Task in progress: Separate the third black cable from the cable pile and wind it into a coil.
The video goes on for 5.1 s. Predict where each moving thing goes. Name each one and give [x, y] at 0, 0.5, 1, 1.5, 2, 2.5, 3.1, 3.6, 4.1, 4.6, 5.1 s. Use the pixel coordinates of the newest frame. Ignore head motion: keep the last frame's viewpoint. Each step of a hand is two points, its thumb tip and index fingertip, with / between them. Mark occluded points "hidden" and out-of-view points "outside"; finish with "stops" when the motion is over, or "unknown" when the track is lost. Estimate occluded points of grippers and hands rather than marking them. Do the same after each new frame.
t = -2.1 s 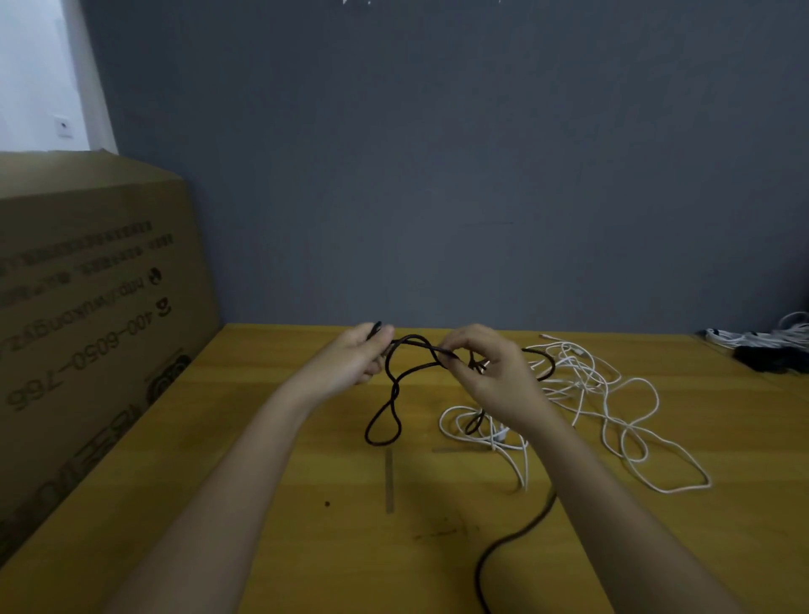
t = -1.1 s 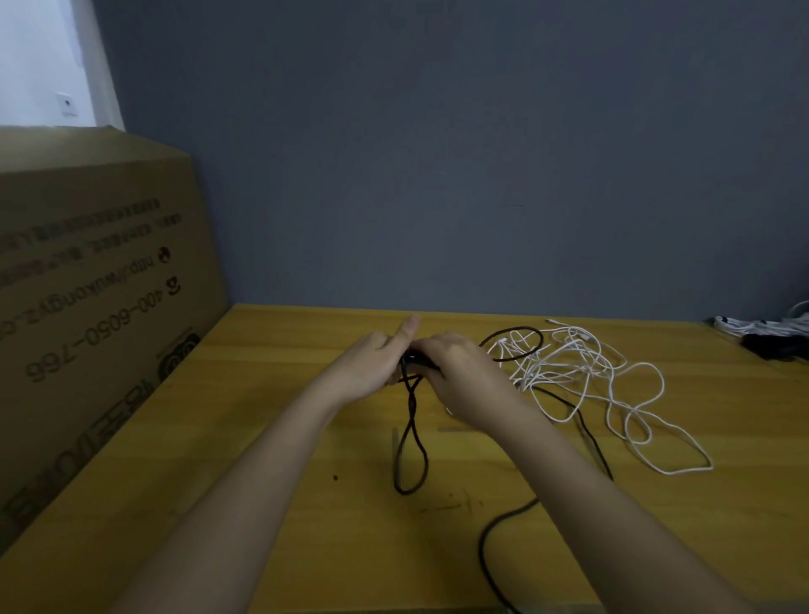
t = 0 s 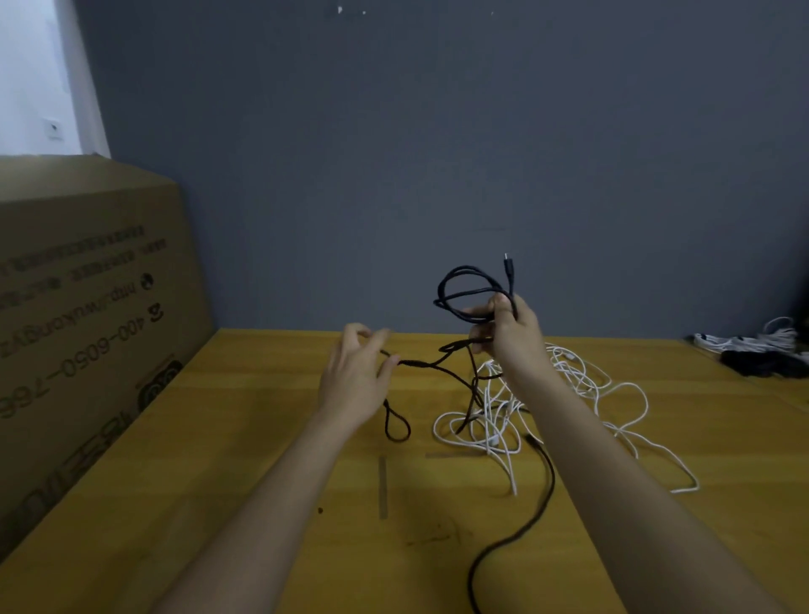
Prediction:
black cable: [465, 323] [499, 326] [448, 386] [439, 404] [431, 416] [428, 418] [424, 427] [421, 401] [410, 362] [421, 342] [427, 354]
left hand: [394, 350]/[389, 327] [420, 394]/[427, 385] [403, 394]/[400, 382] [407, 405]/[412, 375] [421, 398]/[424, 362] [417, 370]/[414, 359] [435, 403]/[431, 401] [414, 382]/[414, 397] [389, 346]/[394, 364] [417, 311]/[417, 329] [425, 320]/[423, 335]
right hand: [501, 294]/[485, 305] [539, 295]/[525, 298] [486, 357]/[476, 361] [472, 376]/[465, 391] [450, 391]/[444, 408] [451, 397]/[443, 411] [431, 412]/[432, 432] [423, 408]/[424, 371] [495, 330]/[495, 318] [423, 346]/[410, 327] [457, 327]/[440, 356]

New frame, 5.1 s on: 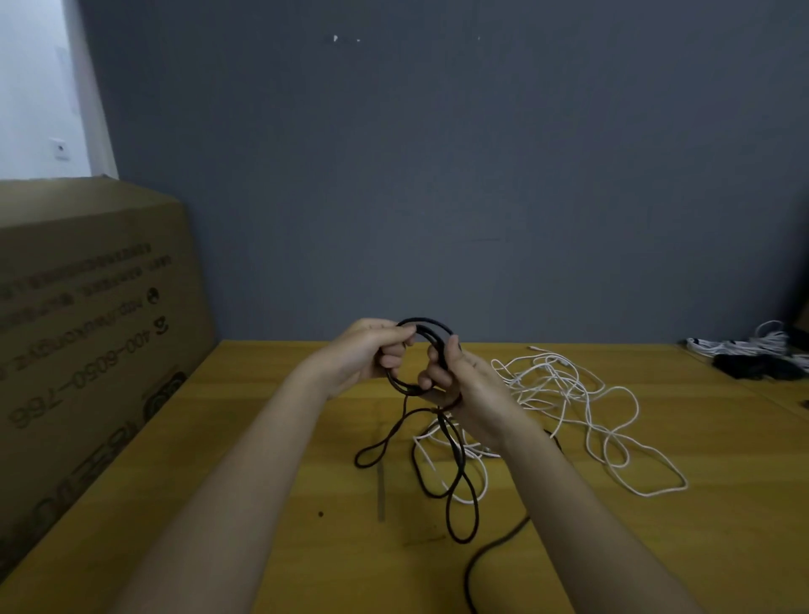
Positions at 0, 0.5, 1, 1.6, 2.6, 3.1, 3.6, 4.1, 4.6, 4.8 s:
black cable: [420, 361] [439, 363] [394, 312] [390, 339] [409, 329] [411, 320] [441, 348] [411, 324] [449, 282] [457, 329]
tangled white cables: [554, 409] [554, 409] [554, 409] [554, 409] [554, 409] [554, 409] [554, 409] [554, 409] [538, 394] [539, 415]
left hand: [417, 329]/[415, 342] [428, 329]/[430, 350] [367, 281]/[376, 298] [413, 335]/[403, 345] [383, 292]/[391, 321] [409, 288]/[414, 299] [464, 357]/[444, 366] [448, 344]/[413, 344] [454, 267]/[431, 300] [464, 286]/[448, 320]
right hand: [447, 335]/[431, 362] [452, 317]/[428, 352] [477, 348]/[461, 367] [429, 417]/[423, 409] [471, 416]/[465, 397] [448, 456]/[437, 435] [466, 379]/[467, 356] [474, 400]/[463, 392] [511, 262]/[502, 255] [488, 303]/[478, 308]

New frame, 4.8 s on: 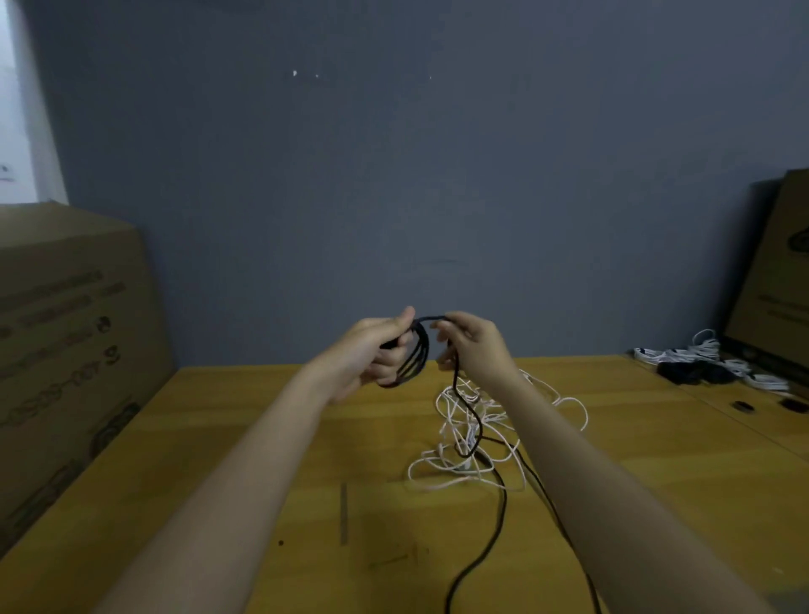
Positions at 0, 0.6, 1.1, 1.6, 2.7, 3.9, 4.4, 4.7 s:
black cable: [411, 349] [356, 343] [377, 343] [385, 365] [371, 383] [372, 357] [340, 343] [335, 360]
tangled white cables: [487, 428] [505, 435] stops
left hand: [414, 309]/[400, 342] [348, 318]/[361, 331] [376, 324]/[391, 341] [377, 331]/[376, 361] [397, 401]/[382, 402] [384, 353]/[372, 369] [346, 335]/[338, 356] [337, 352]/[330, 375]
right hand: [442, 323]/[432, 328] [461, 394]/[453, 393] [463, 398]/[456, 353] [441, 351]/[429, 350] [424, 403]/[413, 401] [460, 369]/[441, 354] [468, 408]/[460, 402] [481, 390]/[478, 377]

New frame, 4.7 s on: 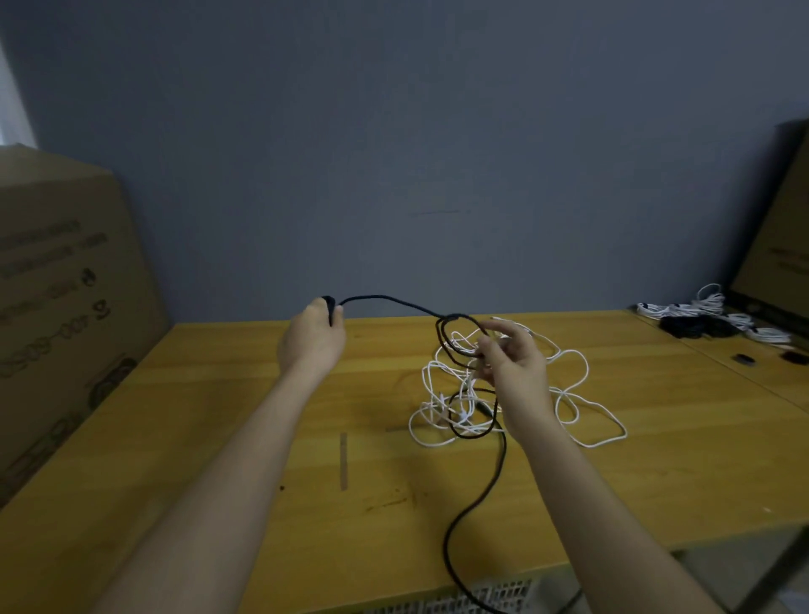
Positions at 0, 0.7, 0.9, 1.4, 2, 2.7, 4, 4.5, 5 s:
black cable: [330, 309] [322, 324] [313, 320] [333, 315] [370, 330] [361, 372] [376, 358] [351, 330] [377, 235]
left hand: [332, 302]/[326, 326] [323, 318]/[319, 338] [315, 312]/[312, 335] [334, 306]/[335, 328] [375, 319]/[370, 341] [355, 328]/[337, 364] [402, 372]/[379, 378] [369, 330]/[360, 354] [397, 234]/[364, 256]
right hand: [482, 338]/[480, 325] [408, 371]/[415, 340] [421, 375]/[430, 381] [420, 375]/[416, 362] [386, 378]/[386, 375] [434, 316]/[436, 324] [474, 323]/[462, 342] [443, 317]/[439, 304] [464, 258]/[460, 255]

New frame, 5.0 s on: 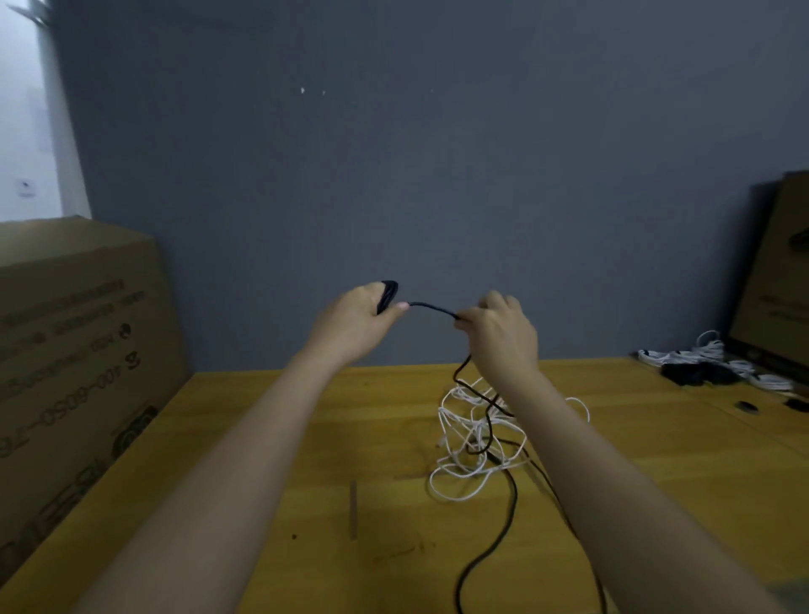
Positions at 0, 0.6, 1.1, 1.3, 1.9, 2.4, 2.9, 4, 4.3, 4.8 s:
black cable: [387, 296] [383, 173] [362, 325] [383, 343] [414, 248] [407, 291] [399, 354] [376, 392] [321, 366] [341, 320]
tangled white cables: [493, 437] [503, 409] [495, 446] [500, 442] stops
left hand: [404, 296]/[376, 315] [418, 194]/[397, 189] [386, 338]/[362, 351] [404, 354]/[377, 365] [435, 244]/[421, 272] [419, 270]/[405, 297] [386, 315]/[385, 349] [402, 404]/[384, 414] [342, 360]/[330, 382] [363, 309]/[366, 332]
right hand: [464, 315]/[461, 312] [474, 170]/[453, 175] [437, 403]/[438, 397] [447, 410]/[444, 404] [483, 257]/[475, 254] [499, 259]/[488, 263] [423, 337]/[428, 359] [443, 407]/[447, 394] [484, 396]/[480, 398] [435, 349]/[429, 359]

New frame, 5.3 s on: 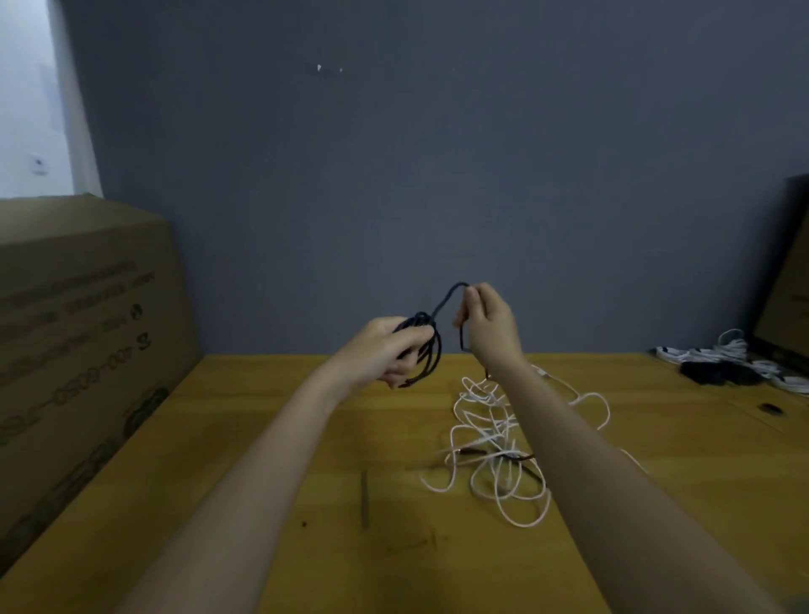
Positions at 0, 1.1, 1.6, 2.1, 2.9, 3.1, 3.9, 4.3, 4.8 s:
black cable: [418, 347] [408, 401] [372, 373] [364, 306] [419, 306] [420, 300] [441, 342] [401, 352] [406, 368]
tangled white cables: [512, 437] [529, 437] [522, 438] [493, 405] [506, 413] stops
left hand: [430, 327]/[405, 347] [428, 420]/[414, 424] [389, 375]/[369, 388] [381, 300]/[367, 325] [440, 304]/[423, 322] [443, 298]/[424, 317] [446, 313]/[434, 342] [400, 329]/[410, 345] [428, 386]/[415, 386]
right hand: [472, 288]/[464, 313] [439, 452]/[448, 447] [484, 428]/[494, 435] [506, 335]/[499, 353] [492, 345]/[478, 323] [488, 330]/[475, 325] [457, 316]/[461, 329] [453, 410]/[456, 410] [462, 430]/[451, 424]

